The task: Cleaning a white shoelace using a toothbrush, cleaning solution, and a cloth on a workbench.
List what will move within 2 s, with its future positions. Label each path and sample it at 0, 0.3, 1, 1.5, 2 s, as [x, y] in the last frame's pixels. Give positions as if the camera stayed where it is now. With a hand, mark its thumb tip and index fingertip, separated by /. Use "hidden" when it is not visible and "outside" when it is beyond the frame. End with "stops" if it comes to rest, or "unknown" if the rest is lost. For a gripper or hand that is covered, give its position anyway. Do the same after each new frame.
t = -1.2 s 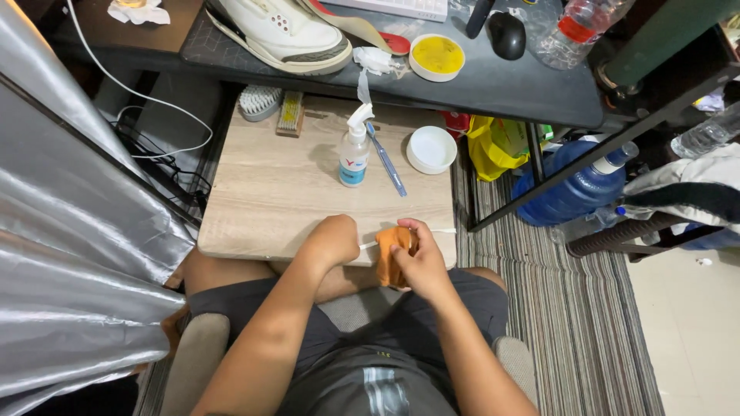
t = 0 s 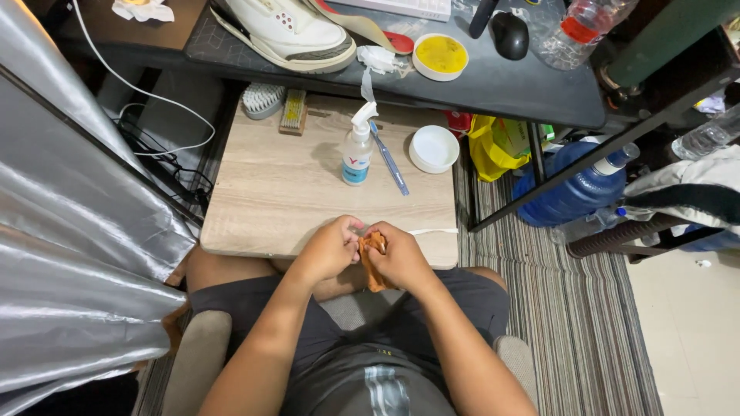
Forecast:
left hand: [354, 246]/[361, 227] [361, 245]/[364, 229] [356, 248]/[362, 233] [358, 246]/[354, 210] [357, 245]/[357, 218]
right hand: [369, 250]/[365, 234] [368, 249]/[363, 234] [380, 237]/[392, 220] [368, 254]/[366, 229] [364, 254]/[364, 241]

